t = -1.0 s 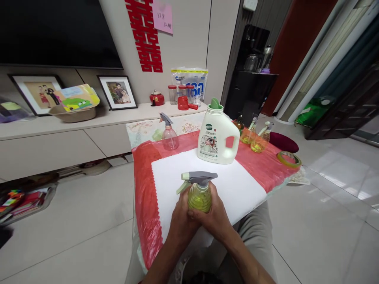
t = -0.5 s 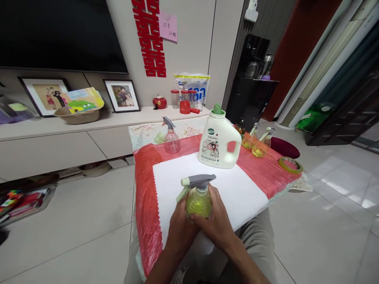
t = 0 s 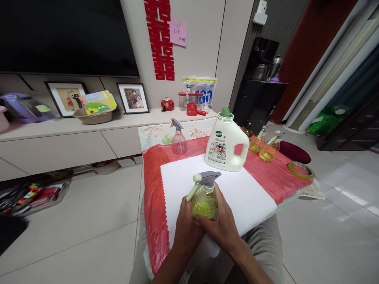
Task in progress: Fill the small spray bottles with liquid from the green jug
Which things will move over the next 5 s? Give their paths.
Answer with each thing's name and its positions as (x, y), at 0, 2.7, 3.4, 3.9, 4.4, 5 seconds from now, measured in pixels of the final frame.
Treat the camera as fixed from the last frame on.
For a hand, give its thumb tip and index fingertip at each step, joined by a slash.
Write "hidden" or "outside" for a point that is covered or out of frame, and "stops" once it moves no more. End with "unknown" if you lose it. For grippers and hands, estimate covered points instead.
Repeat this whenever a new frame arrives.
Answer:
yellow spray bottle: (204, 202) (279, 163) stops
pink spray bottle with grey trigger: (178, 142) (178, 142) (178, 142) (179, 141) (179, 140) (197, 176)
left hand: (205, 212)/(197, 196) (204, 216)/(209, 206) (184, 169)/(183, 160) unknown
right hand: (200, 213)/(211, 182) (284, 169)/(295, 164) (256, 184)/(257, 180) unknown

